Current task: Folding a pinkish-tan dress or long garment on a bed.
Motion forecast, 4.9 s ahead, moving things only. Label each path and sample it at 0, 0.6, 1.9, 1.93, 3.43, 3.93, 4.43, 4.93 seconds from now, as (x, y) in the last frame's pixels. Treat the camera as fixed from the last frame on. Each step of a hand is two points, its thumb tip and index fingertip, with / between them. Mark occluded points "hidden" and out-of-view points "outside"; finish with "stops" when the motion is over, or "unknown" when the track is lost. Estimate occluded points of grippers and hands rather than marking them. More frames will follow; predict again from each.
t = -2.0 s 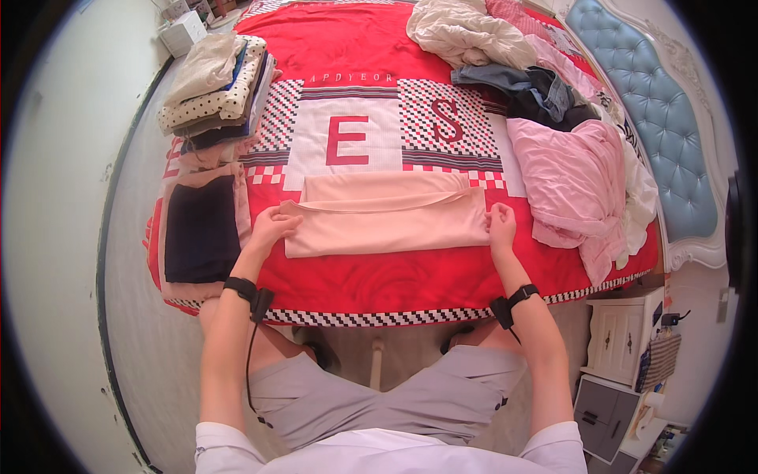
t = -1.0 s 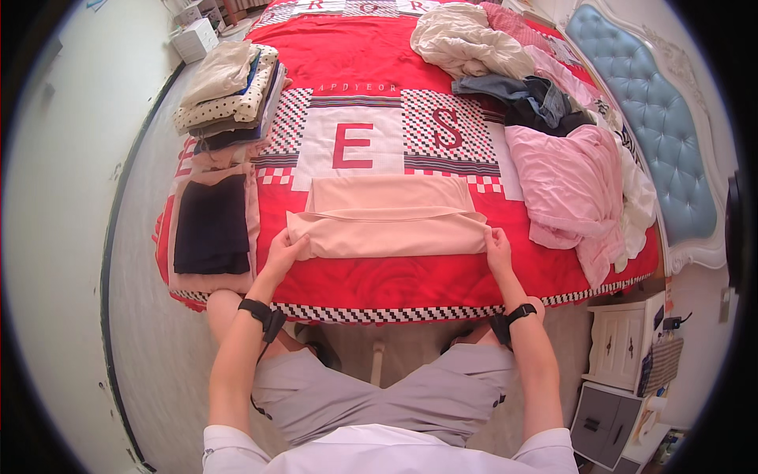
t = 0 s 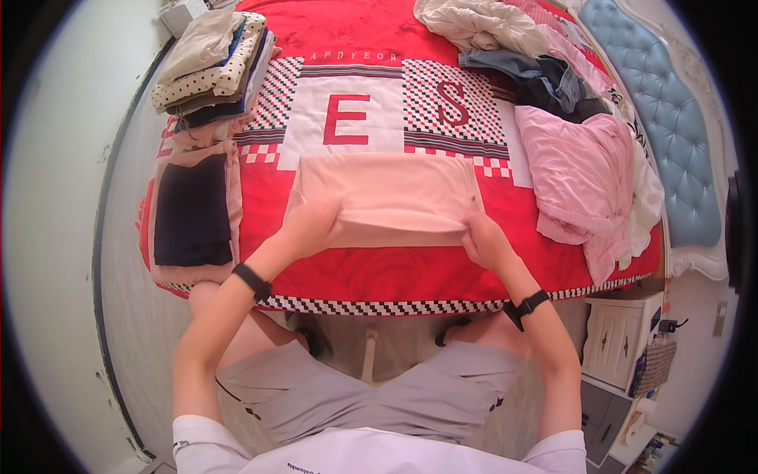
pinkish-tan dress: (386, 200) (389, 217) (387, 207) (387, 205) (384, 202) (384, 202) (388, 200) (388, 232)
left hand: (337, 221)/(337, 213) (332, 268)/(334, 259) (303, 226)/(299, 221) (303, 225)/(299, 221) (278, 207)/(278, 186) (277, 201)/(266, 199) (304, 229)/(299, 231) (307, 270)/(302, 271)
right hand: (468, 233)/(468, 226) (459, 280)/(461, 270) (476, 217)/(481, 209) (476, 215)/(482, 206) (495, 192)/(494, 191) (491, 201)/(491, 208) (482, 230)/(482, 235) (484, 257)/(485, 262)

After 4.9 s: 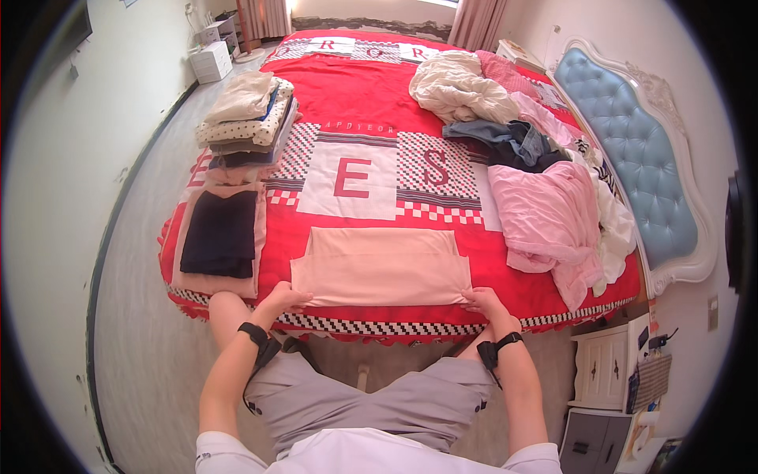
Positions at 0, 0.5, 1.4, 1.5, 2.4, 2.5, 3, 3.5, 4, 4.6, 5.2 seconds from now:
left hand: (312, 296)/(306, 298) (386, 280)/(381, 277) (437, 284)/(429, 279) (437, 285)/(429, 280) (288, 279)/(271, 280) (295, 282)/(284, 286) (307, 283)/(298, 286) (305, 277)/(302, 278) (296, 273)/(292, 275) outside outside
right hand: (462, 290)/(464, 295) (457, 293)/(461, 298) (444, 290)/(447, 285) (445, 287)/(449, 281) (460, 276)/(464, 274) (461, 277)/(465, 277) (459, 282)/(462, 282) (464, 278)/(463, 280) (465, 277)/(465, 278) (466, 274)/(467, 274) (470, 277)/(472, 277)

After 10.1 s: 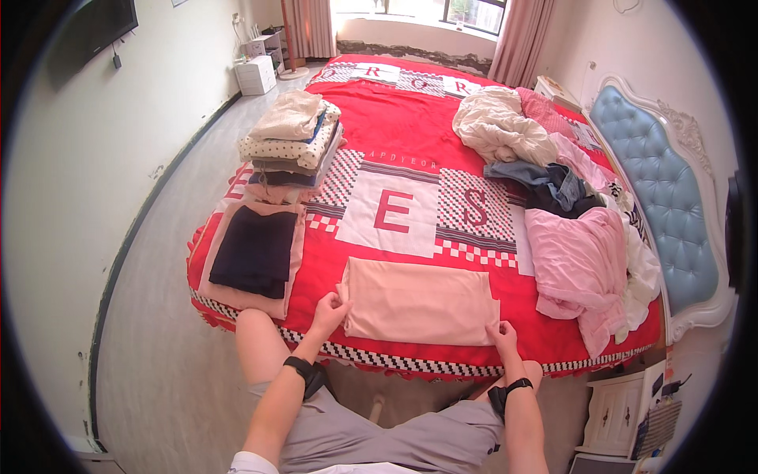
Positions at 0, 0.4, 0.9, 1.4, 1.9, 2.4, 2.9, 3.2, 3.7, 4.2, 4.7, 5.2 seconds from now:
left hand: (350, 302)/(345, 306) (359, 306)/(351, 302) (363, 312)/(354, 306) (362, 315)/(356, 308) (361, 314)/(357, 308) (357, 307)/(347, 304) (358, 310)/(343, 305) (354, 308)/(341, 305) (352, 304)/(340, 303) (352, 291)/(337, 286) (352, 307)/(334, 287) (327, 292)/(315, 292)
right hand: (487, 326)/(491, 326) (488, 325)/(492, 326) (490, 326)/(492, 326) (489, 327)/(493, 327) (485, 322)/(485, 324) (489, 314)/(497, 315) (487, 313)/(490, 320) (475, 317)/(482, 321) (479, 306)/(488, 308) (479, 305)/(494, 295) (488, 317)/(499, 308) (482, 308)/(491, 309)

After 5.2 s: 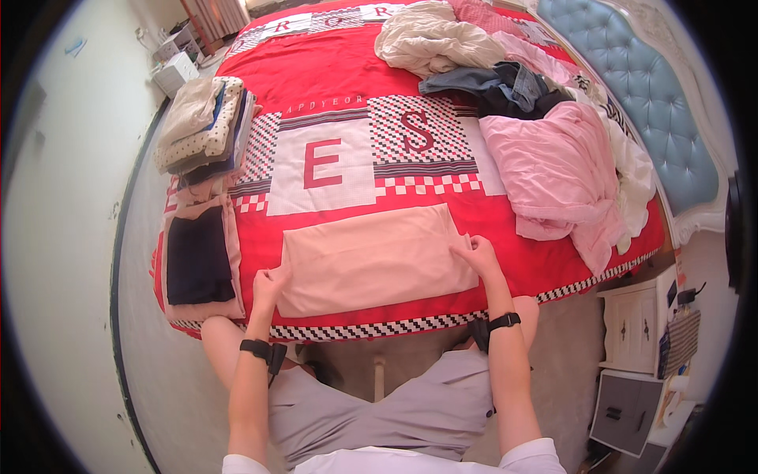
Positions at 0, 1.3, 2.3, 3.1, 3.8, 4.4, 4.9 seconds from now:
pinkish-tan dress: (374, 261) (383, 256) (392, 264) (381, 249) (386, 248) (383, 254) (391, 257)
left hand: (283, 271)/(273, 275) (427, 239)/(427, 207) (427, 237)/(425, 211) (445, 229)/(424, 228) (424, 209)/(417, 205) (418, 228)/(421, 251) (455, 254)/(450, 260)
right hand: (454, 244)/(466, 242) (440, 251)/(451, 245) (441, 277)/(448, 269) (424, 271)/(425, 267) (427, 257)/(434, 258) (439, 256)/(452, 249) (452, 256)/(458, 261)

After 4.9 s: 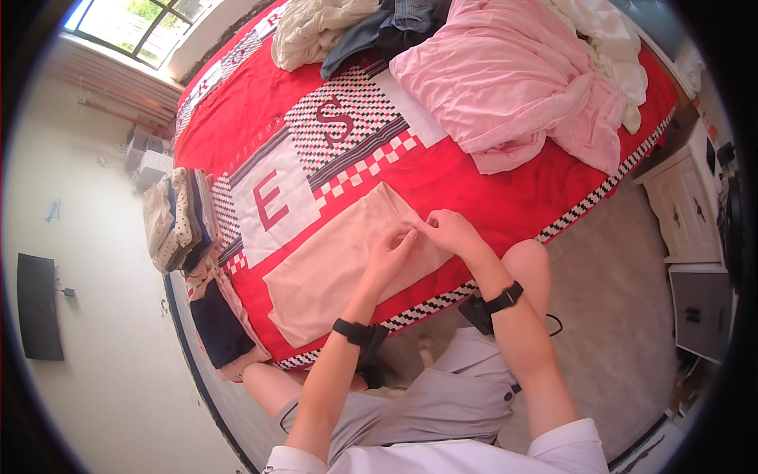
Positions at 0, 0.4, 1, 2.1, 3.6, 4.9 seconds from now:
pinkish-tan dress: (353, 263) (351, 263) (346, 265) (331, 279) (329, 277) (340, 270)
left hand: (414, 232)/(416, 238) (375, 250)/(371, 246) (373, 254)/(374, 250) (363, 260)/(358, 258) (318, 316)/(323, 308) (329, 291)/(315, 290)
right hand: (421, 230)/(433, 230) (420, 235)/(440, 217) (418, 226)/(425, 225) (380, 277)/(372, 258) (322, 320)/(323, 303) (348, 300)/(346, 291)

